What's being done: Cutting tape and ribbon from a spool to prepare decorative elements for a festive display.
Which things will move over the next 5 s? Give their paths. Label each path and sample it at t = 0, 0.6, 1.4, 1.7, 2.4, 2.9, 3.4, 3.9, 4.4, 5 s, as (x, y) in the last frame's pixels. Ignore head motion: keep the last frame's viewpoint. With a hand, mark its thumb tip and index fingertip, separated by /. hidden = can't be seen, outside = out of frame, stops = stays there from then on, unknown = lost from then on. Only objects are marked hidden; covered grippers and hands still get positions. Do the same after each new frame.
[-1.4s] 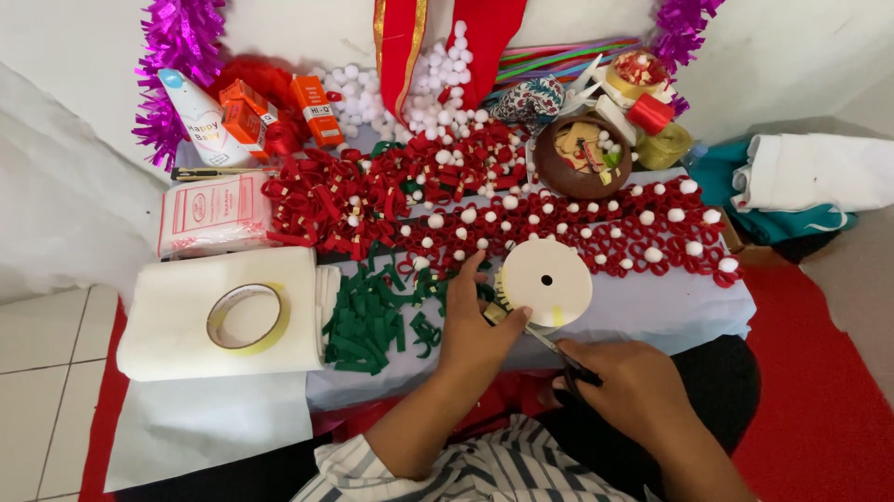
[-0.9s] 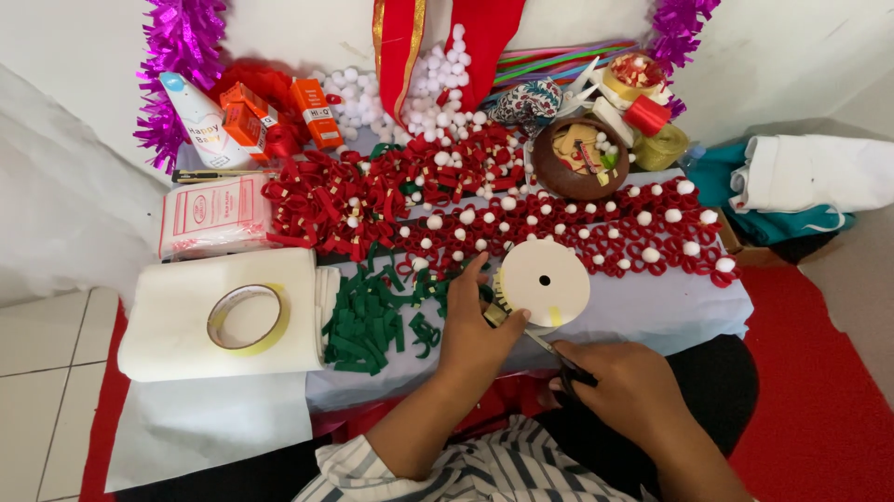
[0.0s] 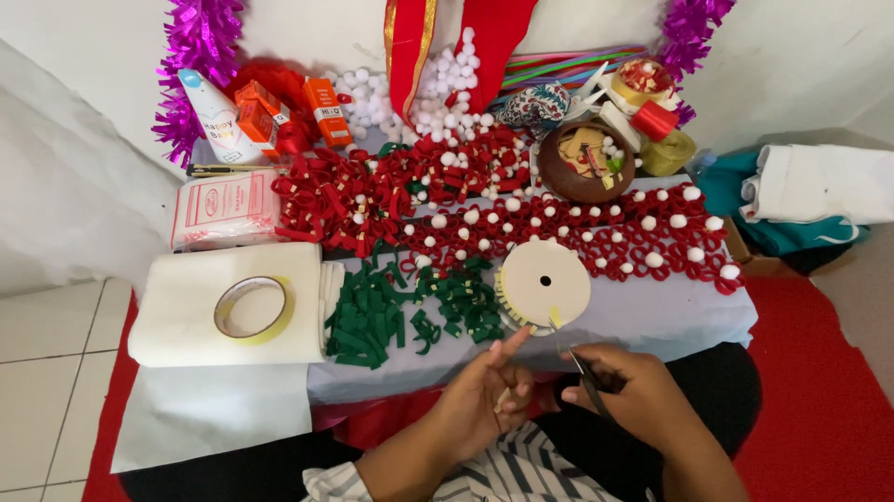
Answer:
black-handled scissors: (588, 382) (579, 374) (577, 375) (578, 377) (577, 379) (581, 359) (575, 360) (573, 361) (556, 357) (568, 359)
left hand: (494, 344)/(532, 330) (505, 348)/(530, 328) (497, 343)/(527, 329) (498, 343)/(527, 330) (498, 342)/(525, 333) (505, 350)/(533, 335) (504, 346)/(531, 326) (504, 342)/(529, 327) (505, 343)/(530, 327) (522, 371)/(544, 362)
right hand: (568, 398)/(570, 360) (566, 398)/(567, 358) (562, 399)/(564, 362) (563, 401)/(562, 363) (565, 405)/(566, 364) (559, 381)/(565, 339) (553, 382)/(559, 343) (553, 383)/(557, 343) (547, 385)/(543, 330) (543, 378)/(544, 333)

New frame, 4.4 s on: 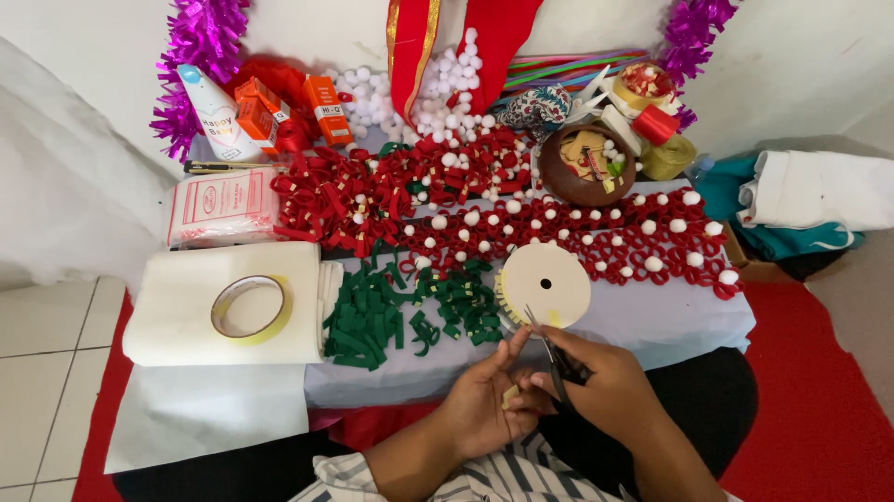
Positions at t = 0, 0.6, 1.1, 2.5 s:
black-handled scissors: (553, 358) (565, 360) (556, 403) (536, 341)
small piece of gold ribbon: (511, 396) (512, 410) (507, 345) (500, 320)
left hand: (503, 343)/(528, 328) (519, 372)/(541, 362) (495, 357)/(489, 311) (480, 313)/(494, 279)
right hand: (544, 386)/(541, 331) (540, 379)/(541, 334) (533, 418)/(536, 373) (514, 343)/(525, 321)

